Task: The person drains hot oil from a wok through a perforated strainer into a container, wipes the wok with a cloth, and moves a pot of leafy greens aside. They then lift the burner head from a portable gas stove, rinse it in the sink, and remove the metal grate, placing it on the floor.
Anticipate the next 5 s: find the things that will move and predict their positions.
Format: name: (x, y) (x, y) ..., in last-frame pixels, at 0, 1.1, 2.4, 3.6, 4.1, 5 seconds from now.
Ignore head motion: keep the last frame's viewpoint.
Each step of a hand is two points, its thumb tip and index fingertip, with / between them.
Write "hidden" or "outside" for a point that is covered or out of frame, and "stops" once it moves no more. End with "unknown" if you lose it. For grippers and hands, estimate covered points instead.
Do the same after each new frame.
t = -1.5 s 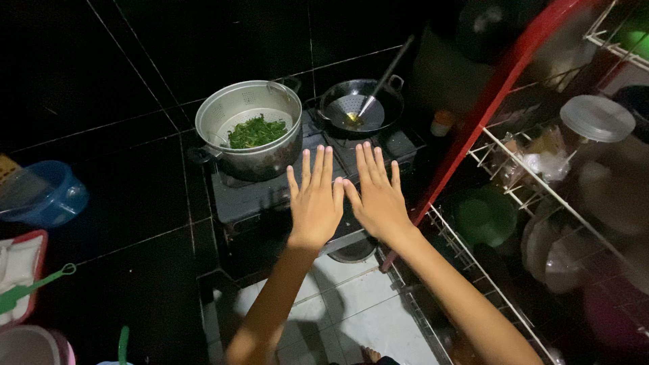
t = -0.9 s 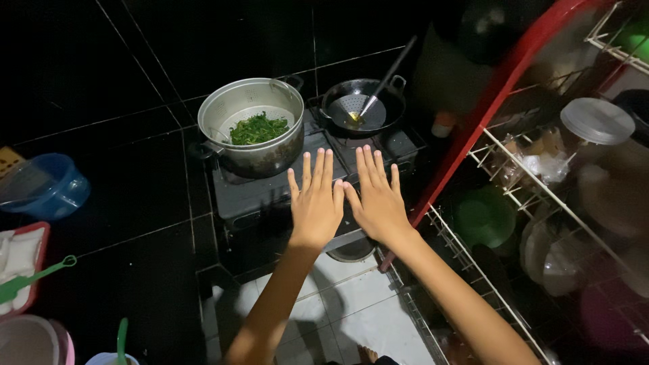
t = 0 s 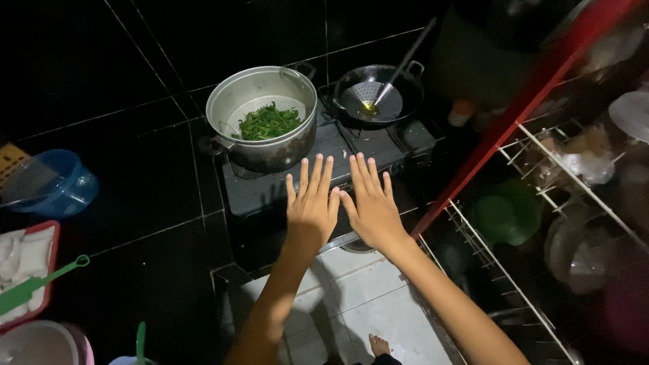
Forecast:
black two-handled wok: (378, 96) (378, 96) (356, 124) (366, 90) (285, 117) (160, 199)
long-handled perforated metal strainer: (371, 101) (371, 101) (371, 101) (351, 98) (274, 128) (153, 213)
left hand: (338, 191)/(328, 159) (342, 99)/(330, 79) (297, 111)/(282, 99) (280, 74)/(286, 94) (203, 102)/(210, 110) (46, 238)/(70, 243)
right hand: (341, 194)/(355, 159) (347, 99)/(362, 72) (392, 63)/(399, 65) (407, 22)/(408, 26) (329, 38)/(332, 46) (178, 116)/(184, 123)

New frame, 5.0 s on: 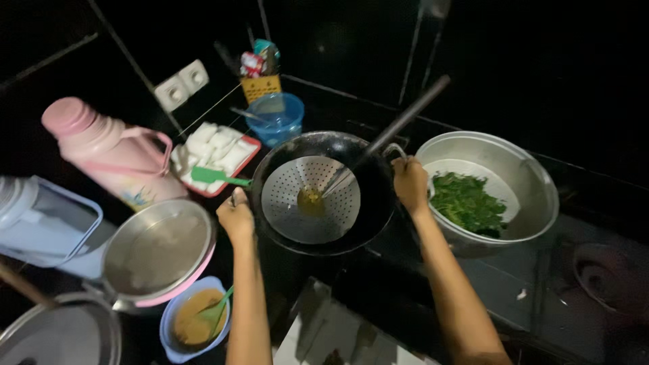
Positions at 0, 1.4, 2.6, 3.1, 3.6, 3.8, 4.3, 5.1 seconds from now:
black two-handled wok: (324, 193) (283, 189) (274, 180) (274, 176) (284, 177) (288, 168) (297, 156) (291, 138)
long-handled perforated metal strainer: (311, 199) (276, 194) (268, 186) (266, 181) (274, 176) (276, 165) (282, 151) (274, 136)
translucent blue plastic container: (276, 118) (276, 118) (276, 118) (276, 118) (276, 118) (272, 100) (266, 103) (243, 145)
left hand: (239, 188)/(247, 201) (228, 203)/(231, 207) (223, 200)/(223, 205) (222, 186)/(224, 194) (248, 144)/(241, 130) (256, 122)/(256, 112) (246, 127)/(249, 112) (250, 166)/(252, 164)
right hand: (400, 158)/(398, 165) (336, 163)/(337, 165) (316, 198)/(314, 200) (321, 151)/(322, 156) (336, 157)/(332, 167) (342, 153)/(337, 162) (353, 142)/(347, 149) (352, 130)/(352, 141)

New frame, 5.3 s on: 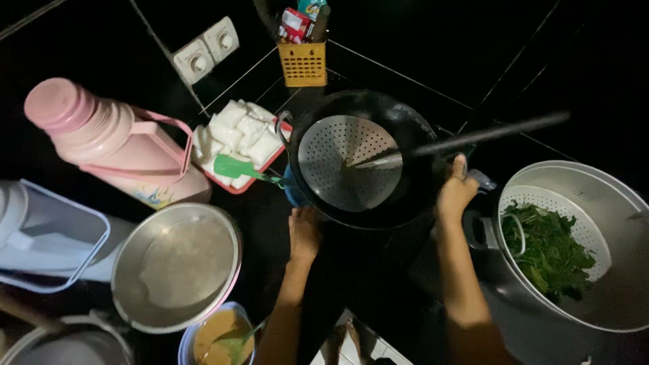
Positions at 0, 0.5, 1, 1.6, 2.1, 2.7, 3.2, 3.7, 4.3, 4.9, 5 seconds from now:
black two-handled wok: (366, 159) (363, 174) (367, 176) (361, 181) (359, 180) (370, 170) (373, 162) (373, 158) (375, 154) (370, 153) (369, 154)
long-handled perforated metal strainer: (350, 163) (348, 180) (352, 181) (348, 187) (347, 184) (355, 173) (359, 164) (358, 158) stops
translucent blue plastic container: (294, 189) (365, 249) stops
left hand: (313, 228)/(317, 212) (318, 244)/(320, 238) (299, 170)/(302, 171) (277, 176)/(295, 174) (276, 175)/(288, 169) (287, 162)/(297, 155) (290, 160)/(300, 150) (289, 159)/(293, 147) (290, 164)/(296, 149) (285, 169)/(294, 177) (285, 169)/(291, 180)
right hand: (461, 155)/(449, 170) (457, 163)/(444, 173) (459, 166)/(444, 182) (437, 160)/(449, 188) (436, 161)/(441, 187) (449, 159)/(449, 177) (455, 157)/(453, 167) (454, 161)/(450, 170) (454, 164)/(449, 174) (451, 166)/(448, 181) (451, 168)/(448, 185)

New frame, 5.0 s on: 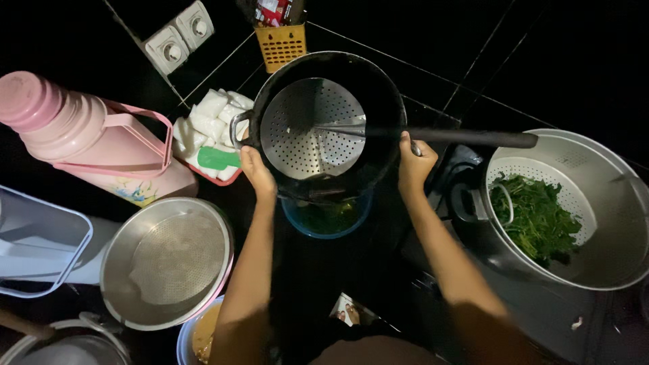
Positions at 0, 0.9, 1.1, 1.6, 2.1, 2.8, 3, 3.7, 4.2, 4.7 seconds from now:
black two-handled wok: (328, 127) (324, 124) (324, 128) (323, 136) (310, 135) (308, 132) (309, 131) (300, 132) stops
long-handled perforated metal strainer: (313, 129) (311, 137) (314, 145) (314, 157) (309, 158) (307, 154) (304, 145) (285, 133) (298, 131) (307, 125)
left hand: (248, 147)/(256, 158) (241, 148)/(249, 160) (249, 144)/(249, 136) (239, 139)/(245, 134) (227, 146)/(232, 141) (224, 148)/(238, 152) (225, 149)/(236, 146) (226, 149)/(239, 156) (224, 146)/(242, 147) (228, 145)/(242, 145)
right hand: (404, 135)/(403, 151) (401, 131)/(404, 148) (400, 132)/(401, 142) (397, 133)/(400, 136) (382, 124)/(400, 117) (422, 73)/(430, 68) (423, 68)/(420, 50) (441, 71)/(387, 100) (408, 119)/(377, 121) (414, 160)/(392, 159)

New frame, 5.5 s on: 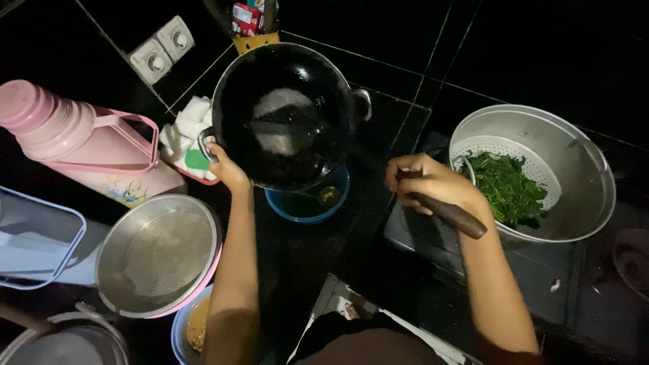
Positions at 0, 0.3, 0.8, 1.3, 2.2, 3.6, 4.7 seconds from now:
black two-handled wok: (283, 117) (277, 115) (281, 108) (273, 101) (269, 104) (285, 127) (293, 143)
long-handled perforated metal strainer: (284, 132) (281, 120) (286, 130) (288, 143) (284, 125) (287, 140) (290, 149)
left hand: (209, 144)/(217, 139) (202, 147)/(219, 147) (196, 141)/(201, 134) (186, 140)/(189, 129) (188, 143)/(193, 132) (212, 155)/(228, 165) (209, 141)/(219, 168)
right hand: (398, 189)/(394, 190) (403, 182)/(396, 183) (436, 187)/(432, 190) (452, 194)/(445, 196) (443, 182)/(437, 185) (380, 109)/(393, 103) (377, 107)/(390, 102)

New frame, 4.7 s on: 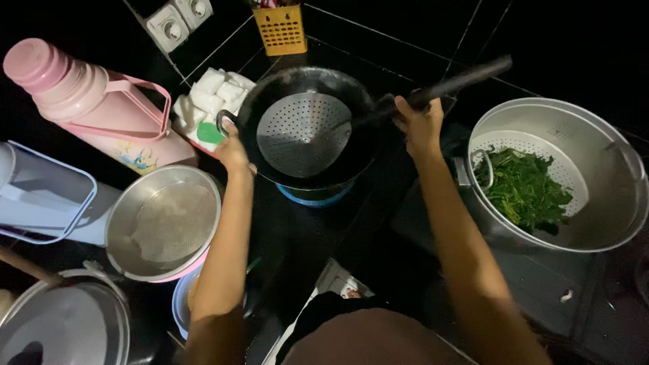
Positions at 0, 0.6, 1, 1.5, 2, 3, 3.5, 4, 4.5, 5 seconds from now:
black two-handled wok: (308, 129) (299, 129) (302, 129) (294, 132) (299, 140) (295, 142) (294, 145) (287, 159) (221, 230) outside
long-handled perforated metal strainer: (304, 135) (298, 130) (294, 115) (290, 125) (295, 130) (290, 133) (287, 139) (278, 150) (203, 219) outside
left hand: (226, 119)/(233, 147) (216, 118)/(225, 145) (212, 127)/(224, 156) (202, 127)/(216, 155) (208, 132)/(221, 156) (202, 143)/(217, 168) (203, 148)/(222, 172) (188, 168)/(206, 189) (59, 316)/(88, 290) outside
right hand: (398, 100)/(412, 96) (391, 82)/(405, 79) (386, 83)/(401, 74) (368, 109)/(369, 111) (379, 116)/(378, 116) (377, 113)/(374, 113) (374, 113)/(374, 116) (369, 124)/(366, 128) (315, 150)/(310, 148) (159, 309)/(148, 306)

